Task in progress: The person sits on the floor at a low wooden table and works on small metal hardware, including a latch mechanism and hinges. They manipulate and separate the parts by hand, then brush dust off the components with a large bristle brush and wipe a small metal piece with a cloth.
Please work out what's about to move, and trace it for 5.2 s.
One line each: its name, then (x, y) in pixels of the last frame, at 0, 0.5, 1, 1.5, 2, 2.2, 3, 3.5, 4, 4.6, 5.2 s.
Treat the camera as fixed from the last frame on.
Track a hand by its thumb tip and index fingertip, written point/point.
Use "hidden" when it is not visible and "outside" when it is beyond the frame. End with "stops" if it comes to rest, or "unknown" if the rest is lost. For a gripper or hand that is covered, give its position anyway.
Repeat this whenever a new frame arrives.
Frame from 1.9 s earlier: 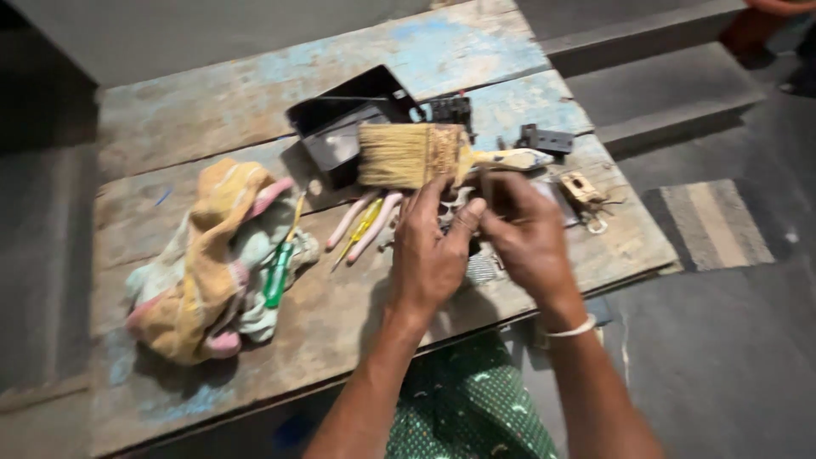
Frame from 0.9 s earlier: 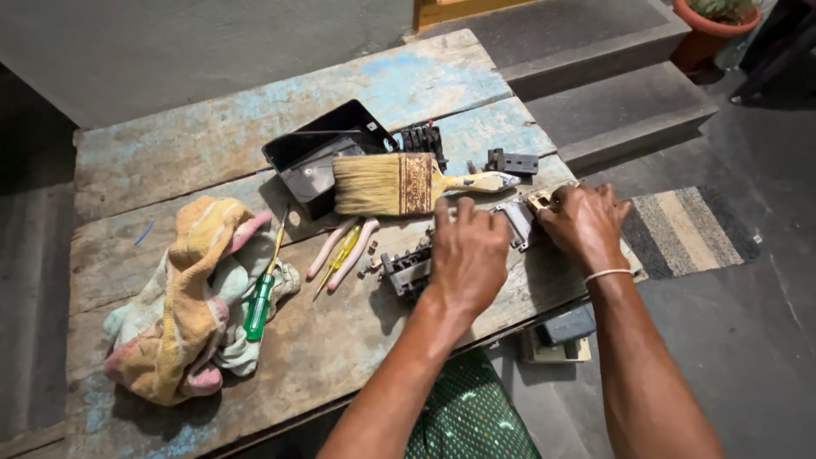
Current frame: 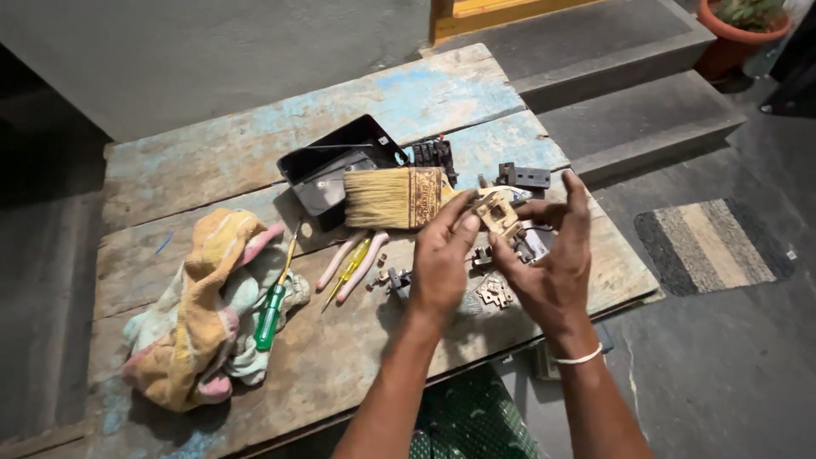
large bristle paintbrush: (423, 198) (423, 198) (422, 194) (459, 154) (438, 208) (470, 188) (479, 215) (473, 232) (445, 249) (532, 195) (474, 213)
small beige square coil with wires: (497, 214) (459, 226) (390, 221) (362, 227) (361, 230) (361, 231) (359, 220) (344, 214) (354, 215) (367, 215) (361, 223)
left hand: (472, 218)/(473, 190) (439, 219)/(454, 201) (367, 215)/(388, 199) (353, 230)/(359, 194) (340, 217)/(357, 196) (349, 227)/(360, 202) (375, 233)/(356, 180) (385, 232)/(347, 189) (371, 246)/(356, 172) (393, 235)/(368, 184) (369, 254)/(359, 189)
right hand: (492, 236)/(572, 173) (471, 248)/(508, 184) (437, 218)/(453, 163) (477, 174)/(477, 124) (451, 213)/(447, 163) (483, 200)/(477, 158) (478, 217)/(508, 160) (499, 231)/(490, 194) (493, 268)/(459, 228) (500, 214)/(507, 189) (479, 229)/(477, 222)

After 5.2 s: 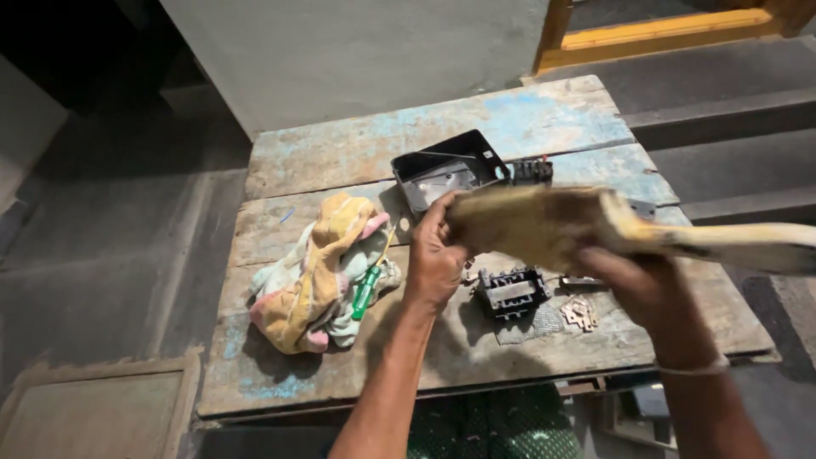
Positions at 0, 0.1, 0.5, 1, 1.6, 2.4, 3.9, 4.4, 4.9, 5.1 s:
large bristle paintbrush: (580, 227) (585, 207) (595, 226) (608, 215) (594, 223) (586, 247) (627, 230) (608, 238) (569, 246) (610, 244)
small beige square coil with wires: (472, 218) (471, 219) (468, 223) (484, 228) (470, 218) (454, 216) (470, 230) (472, 235) (475, 227) (476, 224)
left hand: (467, 251)/(468, 191) (482, 244)/(469, 196) (484, 235)/(470, 195) (489, 249)/(459, 182) (485, 242)/(472, 193) (461, 224)/(450, 192) (472, 238)/(457, 207) (476, 238)/(479, 211) (469, 238)/(468, 193) (478, 243)/(461, 186)
right hand: (580, 245)/(577, 239) (581, 234)/(571, 223) (575, 229)/(579, 204) (579, 236)/(580, 202) (581, 239)/(587, 200) (562, 256)/(573, 221) (592, 234)/(623, 211) (582, 249)/(589, 214) (575, 269)/(579, 241) (577, 264)/(591, 215)

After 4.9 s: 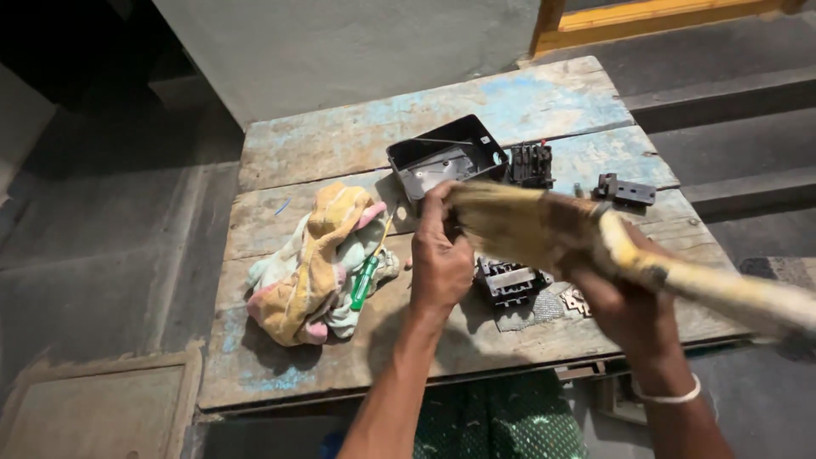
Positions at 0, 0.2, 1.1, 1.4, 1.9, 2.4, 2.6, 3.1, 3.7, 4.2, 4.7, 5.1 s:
large bristle paintbrush: (574, 236) (619, 234) (613, 223) (589, 243) (619, 222) (622, 219) (663, 252) (645, 237) (648, 246) (680, 233) (589, 232) (570, 245)
small beige square coil with wires: (475, 217) (476, 213) (479, 221) (464, 224) (475, 231) (487, 239) (492, 242) (491, 246) (490, 242) (484, 247) hidden hidden
left hand: (470, 228)/(468, 182) (479, 233)/(461, 174) (473, 233)/(463, 178) (467, 225)/(469, 198) (491, 254)/(495, 214) (496, 255)/(501, 217) (500, 245)/(500, 219) (489, 238)/(492, 216) (484, 236)/(491, 214) (483, 238)/(484, 220) (475, 231)/(473, 214) (465, 233)/(462, 213)
right hand: (580, 260)/(584, 231) (583, 255)/(599, 204) (585, 230)/(599, 190) (579, 251)/(581, 218) (599, 232)/(595, 223) (597, 235)/(609, 217) (640, 256)/(659, 214) (620, 252)/(632, 219) (627, 254)/(641, 217) (641, 235)/(658, 193) (580, 241)/(587, 209) (570, 255)/(581, 213)

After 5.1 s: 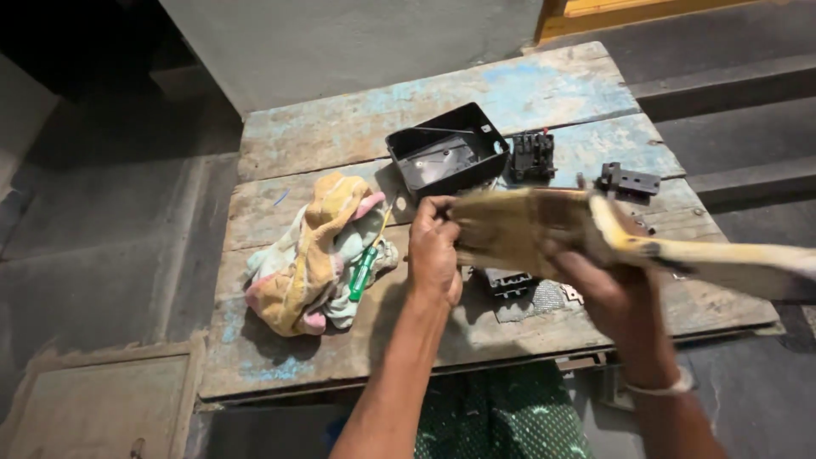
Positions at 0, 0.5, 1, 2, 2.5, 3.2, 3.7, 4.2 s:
large bristle paintbrush: (564, 232) (554, 239) (601, 233) (553, 227) (628, 225) (578, 264) (621, 246) (616, 277)
small beige square coil with wires: hidden hidden (465, 238) (470, 228) (473, 223) (450, 208) (471, 210) (466, 214)
left hand: (461, 223)/(457, 203) (419, 196)/(465, 194) (418, 203)/(470, 188) (414, 200)/(467, 177) (440, 195)/(476, 188) (442, 201)/(441, 191) (469, 204)/(471, 196) (458, 207)/(463, 205)
right hand: (564, 242)/(574, 200) (549, 253)/(567, 221) (573, 244)/(595, 215) (572, 249)/(567, 201) (595, 232)/(622, 193) (564, 278)/(580, 239) (601, 274)/(602, 261) (608, 279)/(634, 235)

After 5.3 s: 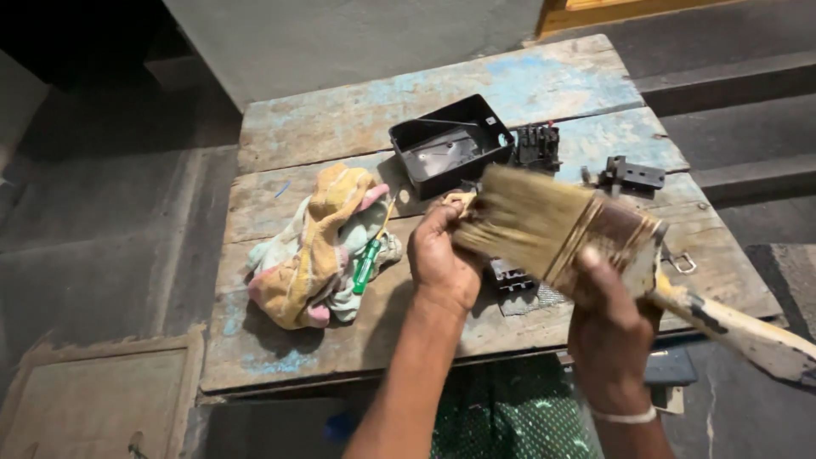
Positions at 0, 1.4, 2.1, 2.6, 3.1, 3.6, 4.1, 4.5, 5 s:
large bristle paintbrush: (609, 251) (616, 216) (671, 164) (611, 210) (610, 182) (591, 186) (578, 192) stops
small beige square coil with wires: (459, 203) (476, 211) (454, 229) (461, 239) (441, 238) (442, 253) (446, 277) (452, 279) (448, 285)
left hand: (453, 209)/(452, 202) (440, 214)/(456, 171) (411, 204)/(445, 195) (438, 226)/(462, 211) (432, 243)/(435, 211) (445, 263)/(442, 239) (456, 281)/(456, 268) (462, 288)/(466, 267) (454, 288)/(458, 279)
right hand: (606, 249)/(651, 227) (591, 233)/(614, 197) (667, 171)/(681, 171) (613, 195)/(630, 211) (624, 163)/(628, 166) (603, 177)/(617, 161) (579, 199)/(602, 183) (517, 231)/(525, 220) (432, 255)/(429, 236)

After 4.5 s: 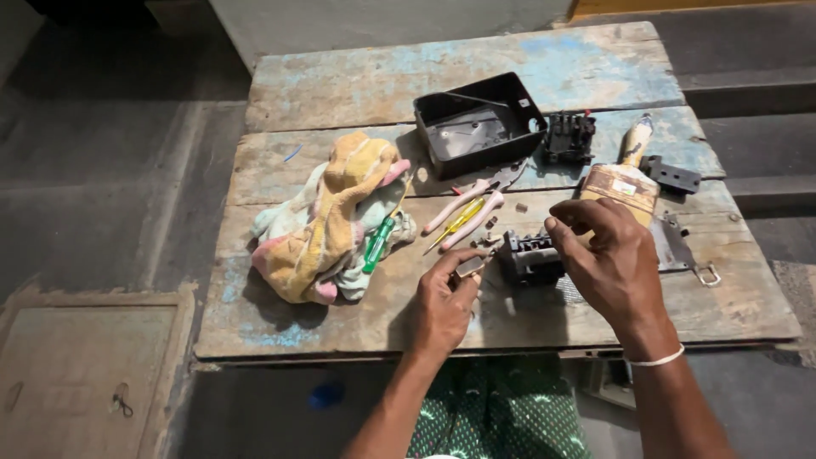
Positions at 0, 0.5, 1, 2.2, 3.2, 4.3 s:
small beige square coil with wires: (469, 268) (463, 272) hidden hidden hidden (454, 245)
yellow, pink and pale green cloth: (328, 219) (328, 219) (327, 218) (380, 212) (390, 210) (393, 212)
left hand: (479, 277)/(485, 256) (469, 277)/(474, 268) (443, 276)/(445, 257) (430, 261)/(437, 212) (447, 245)/(445, 217) (456, 257)/(459, 225)
right hand: (550, 223)/(557, 212) (457, 241)/(454, 221) (369, 216)/(378, 190) (470, 239)/(458, 226) (450, 243)/(457, 219) (490, 209)/(483, 200)

